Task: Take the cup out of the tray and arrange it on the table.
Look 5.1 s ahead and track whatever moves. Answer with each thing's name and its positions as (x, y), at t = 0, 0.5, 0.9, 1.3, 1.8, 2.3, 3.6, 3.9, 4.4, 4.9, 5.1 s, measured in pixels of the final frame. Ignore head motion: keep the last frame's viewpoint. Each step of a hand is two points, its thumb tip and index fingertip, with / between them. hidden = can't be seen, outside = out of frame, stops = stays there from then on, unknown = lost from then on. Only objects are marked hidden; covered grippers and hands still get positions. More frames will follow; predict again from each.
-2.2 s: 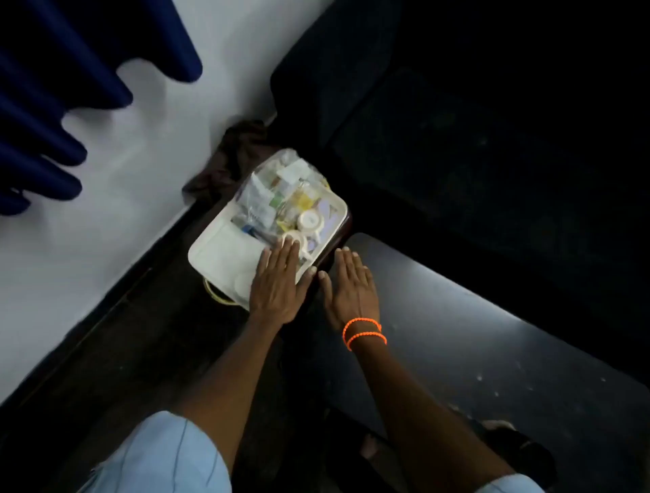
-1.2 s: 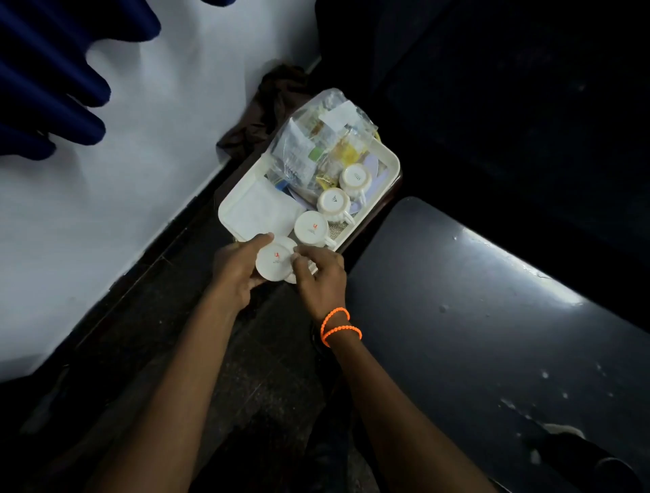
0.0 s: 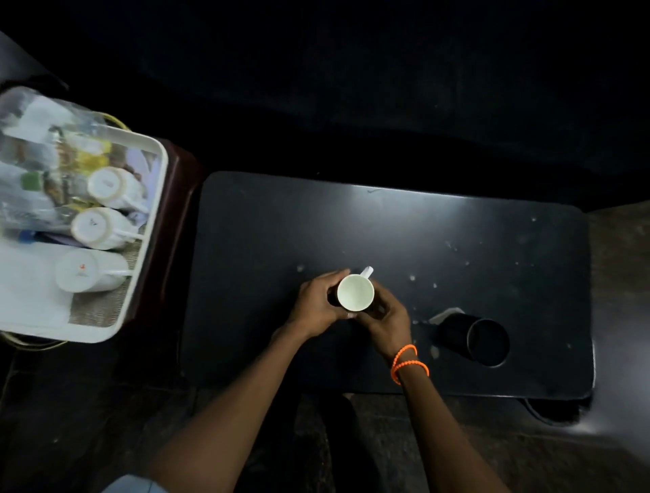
white straight-sided mug: (89, 270) (89, 270) (89, 270) (82, 269) (76, 281) (266, 285) (321, 296) stops
white patterned teacup: (102, 228) (102, 228) (102, 228) (102, 228) (102, 228) (102, 228) (102, 228) (102, 228) (106, 226) (243, 278) (273, 286)
left hand: (353, 319)/(344, 271) (336, 314)/(320, 262) (141, 265)/(134, 249) (32, 256)/(75, 266) (62, 281)/(85, 270) (278, 310)/(255, 277) (171, 270)/(163, 257) (67, 235)/(77, 242) (83, 223)/(94, 224) (249, 301)/(232, 263) (278, 307)/(261, 270)
right hand: (355, 318)/(364, 284) (366, 328)/(383, 309) (224, 320)/(233, 308) (85, 283)/(96, 255) (106, 293)/(101, 277) (266, 318)/(285, 285) (222, 317)/(219, 311) (124, 265)/(132, 223) (124, 239)/(122, 224) (255, 288)/(242, 271) (287, 305)/(273, 294)

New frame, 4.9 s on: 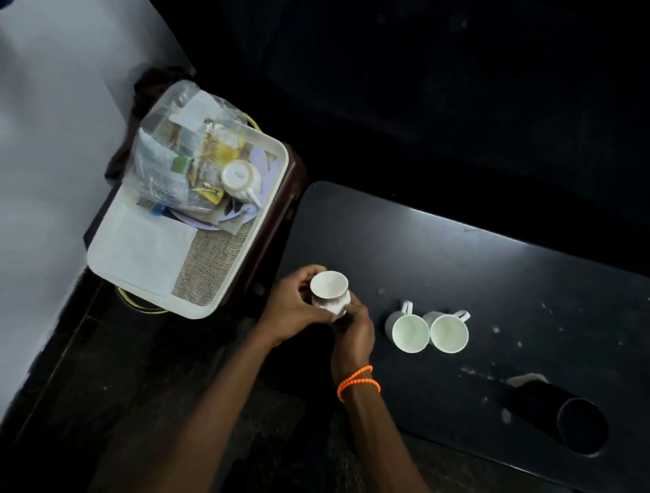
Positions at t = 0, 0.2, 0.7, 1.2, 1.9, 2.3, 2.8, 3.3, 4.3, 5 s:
white straight-sided mug: (448, 332) (448, 332) (448, 332) (448, 332) (448, 332) (448, 332) (448, 332) (448, 332) (460, 356) (466, 404)
white patterned teacup: (330, 291) (352, 305) (374, 318) stops
white patterned teacup: (241, 179) (241, 179) (241, 179) (241, 179) (236, 179) (283, 203) (361, 266) (363, 276) stops
left hand: (337, 317)/(325, 274) (359, 329)/(349, 287) (374, 339)/(378, 304) (323, 301)/(326, 261) (196, 161)/(231, 185) (275, 205)/(265, 189) (358, 293)/(348, 255) (358, 299)/(353, 266) (455, 391)/(466, 344) (448, 433)/(477, 389)
right hand: (343, 305)/(334, 285) (364, 328)/(352, 312) (369, 345)/(364, 325) (321, 330)/(311, 329) (243, 182)/(251, 169) (314, 193)/(301, 195) (376, 244)/(364, 255) (392, 257)/(382, 265) (477, 357)/(466, 338) (491, 420)/(473, 394)

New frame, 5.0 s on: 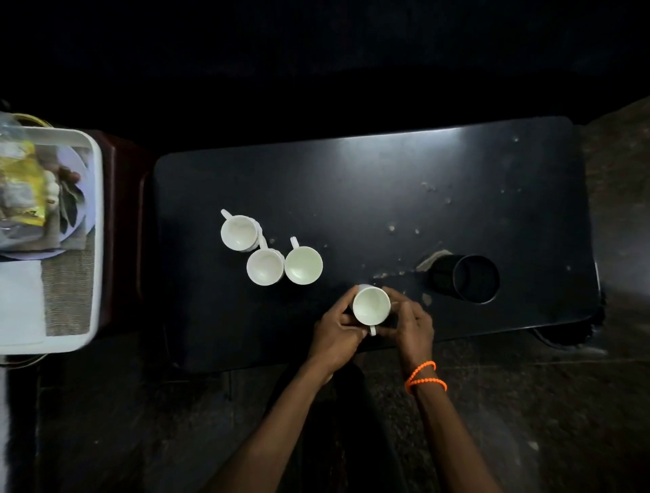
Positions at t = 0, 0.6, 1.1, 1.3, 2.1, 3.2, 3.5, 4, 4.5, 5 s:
white straight-sided mug: (303, 264) (303, 264) (302, 267) (309, 266) (301, 298) (297, 329) stops
white patterned teacup: (265, 266) (265, 266) (265, 266) (265, 266) (265, 266) (265, 265) (270, 265) (342, 232) (354, 224) (354, 223)
left hand: (363, 338)/(371, 289) (340, 333)/(334, 298) (317, 304)/(315, 283) (304, 301)/(302, 281) (285, 327)/(284, 284) (254, 291)/(248, 263) (264, 284)/(273, 253) (338, 257)/(351, 229) (336, 241)/(330, 214) (206, 234)/(223, 235)
right hand: (397, 309)/(381, 294) (394, 302)/(385, 284) (284, 245)/(282, 255) (311, 245)/(317, 259) (306, 318)/(309, 291) (278, 286)/(280, 263) (278, 268)/(263, 263) (358, 223)/(342, 234) (375, 215)/(373, 207) (259, 239)/(258, 227)

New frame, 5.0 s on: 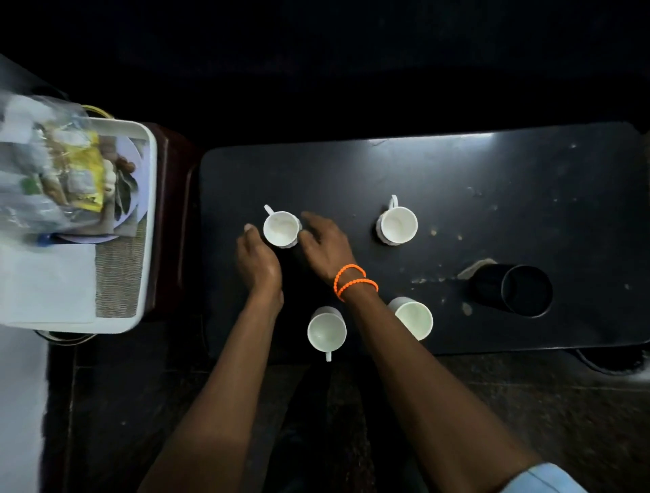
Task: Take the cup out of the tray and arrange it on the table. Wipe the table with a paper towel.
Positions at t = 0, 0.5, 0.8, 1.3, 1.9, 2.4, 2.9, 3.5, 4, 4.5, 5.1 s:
white patterned teacup: (281, 229) (308, 227) stops
white paper towel: (49, 282) (49, 282) (49, 282) (49, 282) (49, 282) (49, 282) (49, 282) (49, 282) (49, 282) (83, 268) (325, 235)
left hand: (251, 227)/(265, 230) (278, 203)/(302, 211) (284, 206)/(304, 214) (267, 226)/(280, 230) (300, 306)/(317, 320) (369, 306)/(358, 292) (372, 288)/(381, 302) (110, 258)/(140, 253) (45, 296)/(63, 288) (43, 305)/(67, 302) (307, 241)/(298, 233)
right hand: (301, 235)/(300, 224) (320, 236)/(306, 231) (324, 236)/(310, 229) (334, 241)/(332, 231) (342, 319)/(335, 314) (419, 312)/(427, 299) (419, 310)/(432, 294) (143, 267)/(145, 250) (51, 283)/(63, 240) (69, 263)/(65, 248) (337, 242)/(342, 234)

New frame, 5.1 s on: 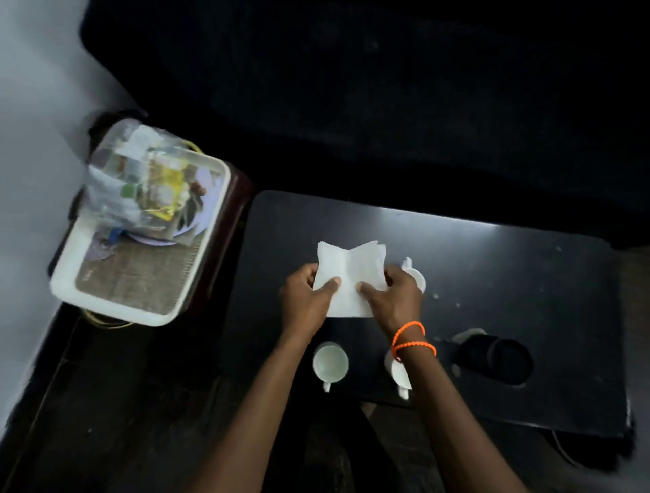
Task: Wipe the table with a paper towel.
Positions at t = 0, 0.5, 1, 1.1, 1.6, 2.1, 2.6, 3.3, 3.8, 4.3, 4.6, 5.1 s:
white paper towel: (350, 278) (506, 358) (507, 365) (511, 365) (509, 359) (498, 361) (517, 364) (523, 364) (523, 364) (523, 364) (523, 364) (528, 363)
left hand: (337, 279)/(332, 272) (506, 379)/(501, 355) (517, 369)/(515, 378) (520, 363)/(515, 368) (511, 379)/(507, 369) (512, 379)/(502, 373) (499, 368)/(488, 356) (401, 264)/(397, 262) (221, 215)/(221, 213) (362, 242)/(363, 240) (464, 300)/(461, 296) (510, 331)/(509, 336)
right hand: (361, 285)/(366, 279) (528, 378)/(537, 354) (528, 383)/(519, 361) (522, 377)/(524, 359) (522, 386)/(528, 361) (494, 372)/(495, 357) (537, 374)/(537, 370) (431, 262)/(442, 256) (238, 222)/(248, 212) (368, 259)/(375, 251) (462, 335)/(464, 337) (482, 367)/(507, 367)

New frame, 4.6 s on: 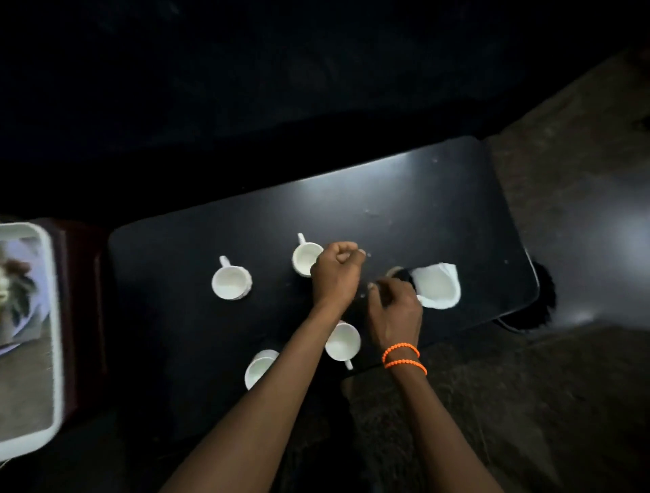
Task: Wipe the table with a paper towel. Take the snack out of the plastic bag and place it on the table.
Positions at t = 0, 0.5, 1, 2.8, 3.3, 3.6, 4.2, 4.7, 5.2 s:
white paper towel: (437, 285) (437, 284) (418, 284) hidden (243, 338) stops
black cylindrical holder: (408, 283) (420, 298) (403, 297) hidden (350, 298) stops
clear zip bag of snacks: hidden hidden hidden outside outside (42, 319) (112, 334) (84, 350) (116, 342)
left hand: (359, 255)/(357, 251) (415, 262)/(418, 265) (390, 261)/(393, 267) outside outside outside/(9, 307) (117, 332)/(118, 327) outside outside
right hand: (373, 288)/(376, 289) (405, 305)/(427, 293) (390, 306)/(412, 288) outside outside unknown

